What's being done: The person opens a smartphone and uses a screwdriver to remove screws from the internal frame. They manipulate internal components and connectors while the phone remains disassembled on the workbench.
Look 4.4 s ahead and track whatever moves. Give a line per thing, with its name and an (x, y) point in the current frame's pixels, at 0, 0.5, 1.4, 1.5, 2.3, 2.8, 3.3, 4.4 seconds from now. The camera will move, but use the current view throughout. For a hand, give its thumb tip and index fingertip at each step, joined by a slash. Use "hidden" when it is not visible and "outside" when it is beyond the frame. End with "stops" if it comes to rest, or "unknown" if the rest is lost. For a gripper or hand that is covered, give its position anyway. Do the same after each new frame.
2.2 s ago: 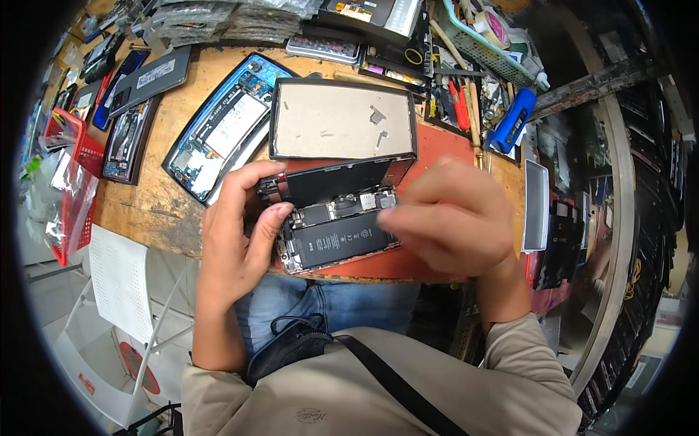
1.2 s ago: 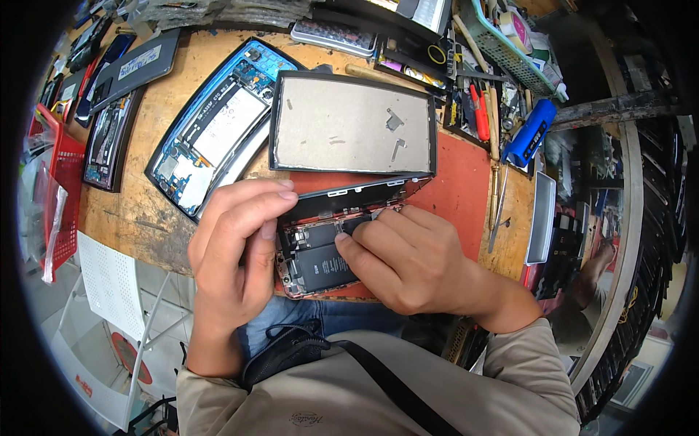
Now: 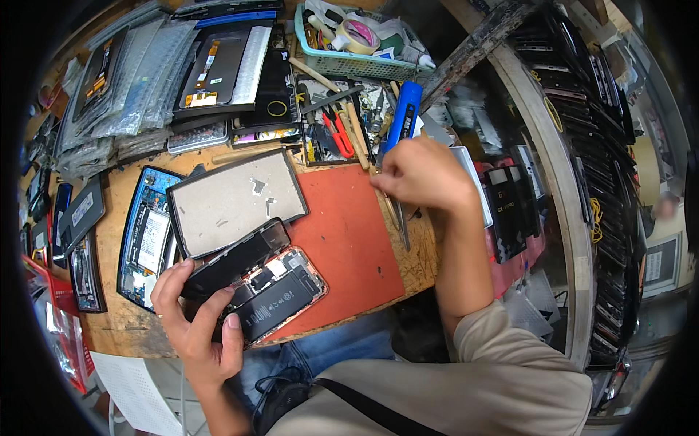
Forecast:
brass screwdriver with purple cap: hidden hidden hidden (396, 97) (366, 109) (290, 242) (259, 262) (250, 275)
brass screwdriver with blue cap: (388, 203) (366, 173) (342, 172) stops
left hand: (230, 321)/(221, 294) (233, 319)/(222, 294) (240, 318)/(228, 292) (242, 316)/(231, 290) (244, 311)/(233, 289) (240, 316)/(239, 294) (253, 322)/(250, 294) (253, 322)/(250, 292)
right hand: (381, 173)/(392, 172) (368, 177)/(377, 176) (358, 124)/(363, 119) (379, 117)/(384, 118) (363, 120)/(361, 115) (282, 242)/(267, 195) (253, 269)/(225, 249) (251, 281)/(212, 262)

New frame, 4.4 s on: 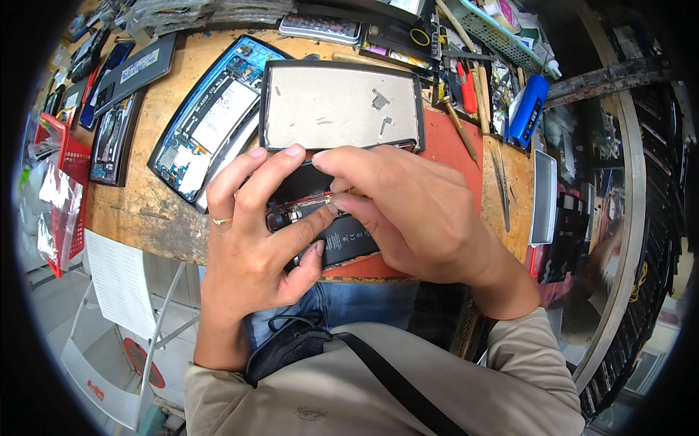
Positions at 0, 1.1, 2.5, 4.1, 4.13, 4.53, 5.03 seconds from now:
right hand: (344, 201)/(321, 158) (338, 196)/(311, 138) (329, 209)/(303, 142) (359, 201)/(333, 168) (364, 198)/(339, 170) (361, 194)/(367, 179) (358, 191)/(366, 182)

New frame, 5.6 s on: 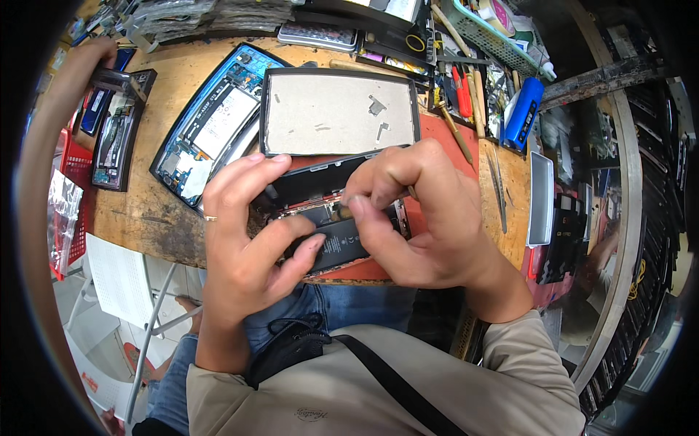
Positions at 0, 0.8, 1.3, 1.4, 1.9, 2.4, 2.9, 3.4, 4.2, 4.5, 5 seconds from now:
brass screwdriver with purple cap: (352, 207) (356, 201) (439, 182) (421, 166) stops
dark gray screwdriver with green cap: hidden hidden hidden hidden hidden (518, 40) (542, 95) (596, 106) (495, 151) (516, 166) (373, 190)
left hand: (305, 239)/(297, 224) (304, 233)/(295, 221) (276, 224)/(262, 223) (276, 224)/(264, 221) (288, 219)/(276, 218) (290, 224)/(278, 225) (289, 228)/(280, 225) (286, 227)/(276, 224) (293, 230)/(282, 226) (296, 231)/(285, 227) (303, 225)/(297, 215)
right hand: (354, 205)/(375, 197) (367, 192)/(368, 180) (433, 138)/(438, 122) (459, 117)/(469, 104) (511, 65)/(513, 62) (510, 44)/(513, 33) (541, 98)/(542, 80) (583, 98)/(578, 78) (477, 151)/(496, 143) (517, 153)/(550, 145) (355, 196)/(370, 186)

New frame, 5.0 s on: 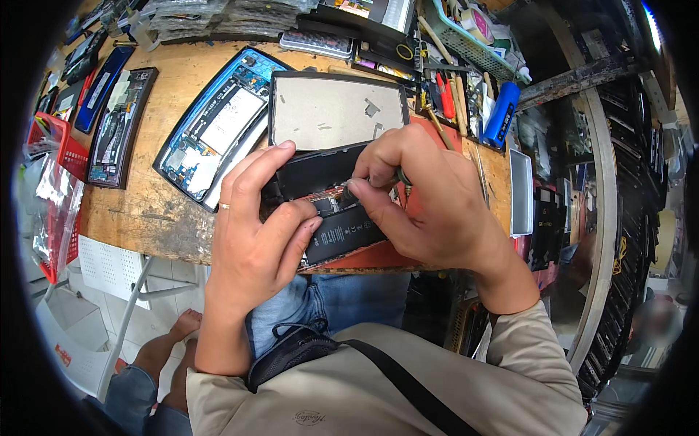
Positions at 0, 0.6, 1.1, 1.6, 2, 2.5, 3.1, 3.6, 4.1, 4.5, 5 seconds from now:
brass screwdriver with blue cap: (439, 129) (439, 129) (439, 129) (439, 129) (439, 129) (439, 129) (439, 129) (439, 129) (439, 129) (436, 125) (460, 147)
dark gray screwdriver with green cap: (377, 180) (358, 188) (353, 187) (405, 152) (447, 124) (467, 96) stops
left hand: (306, 220)/(301, 209) (307, 224)/(293, 215) (308, 222)/(301, 211) (301, 216)/(298, 208) (272, 204)/(268, 202) (264, 203)/(263, 199) (273, 207)/(267, 201) (280, 207)/(272, 202) (282, 208)/(273, 201) (283, 210)/(276, 203) (287, 214)/(283, 205)
right hand: (360, 187)/(377, 175) (350, 186)/(361, 174) (348, 195)/(331, 162) (348, 189)/(331, 145) (431, 153)/(424, 91) (359, 212)/(358, 204) (348, 224)/(334, 210) (358, 239)/(344, 212) (359, 241)/(336, 215) (421, 160)/(424, 145) (476, 131)/(475, 79)

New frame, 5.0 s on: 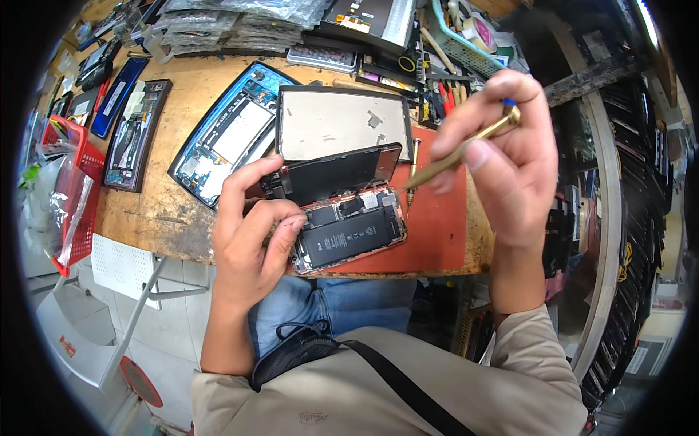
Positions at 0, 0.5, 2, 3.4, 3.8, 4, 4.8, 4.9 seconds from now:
brass screwdriver with purple cap: (414, 170) (414, 170) (414, 170) (414, 170) (425, 166) (459, 136) (387, 176) (373, 187)
brass screwdriver with blue cap: (459, 156) (366, 194) (368, 198) (482, 119) (480, 118) (480, 118) hidden hidden
left hand: (296, 219)/(292, 210) (308, 220)/(301, 209) (309, 221)/(302, 210) (275, 215)/(273, 219) (280, 222)/(284, 212) (283, 222)/(286, 213) (309, 213)/(308, 202) (309, 214)/(306, 203)
right hand: (471, 140)/(470, 89) (366, 200)/(383, 174) (353, 203)/(370, 180) (473, 103)/(485, 85) (411, 176)/(426, 174) (437, 141)/(443, 141) (393, 173)/(412, 134) (377, 186)/(395, 152)

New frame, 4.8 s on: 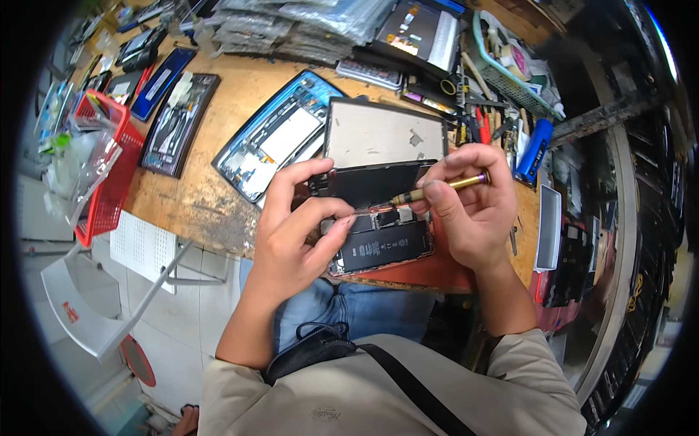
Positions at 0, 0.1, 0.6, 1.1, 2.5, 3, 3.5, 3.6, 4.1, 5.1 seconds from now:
brass screwdriver with purple cap: (431, 191) (420, 199) (413, 205) (417, 206) (415, 209) (447, 189) (426, 198) (426, 199) (422, 200) (451, 197)
left hand: (343, 220)/(344, 209) (343, 221)/(342, 210) (340, 223)/(340, 211) (340, 224)/(337, 214) (341, 225)/(340, 215) (343, 237)/(348, 221) (354, 264)/(361, 238) (354, 265)/(361, 239) (348, 274)/(356, 246) (354, 234)/(356, 221)
right hand: (427, 189)/(448, 155) (411, 200)/(431, 170) (392, 211)/(409, 185) (398, 210)/(416, 190) (387, 215)/(406, 193) (408, 199)/(425, 167) (397, 209)/(398, 183) (393, 211)/(396, 186) (395, 214)/(397, 189) (405, 196)/(415, 174)

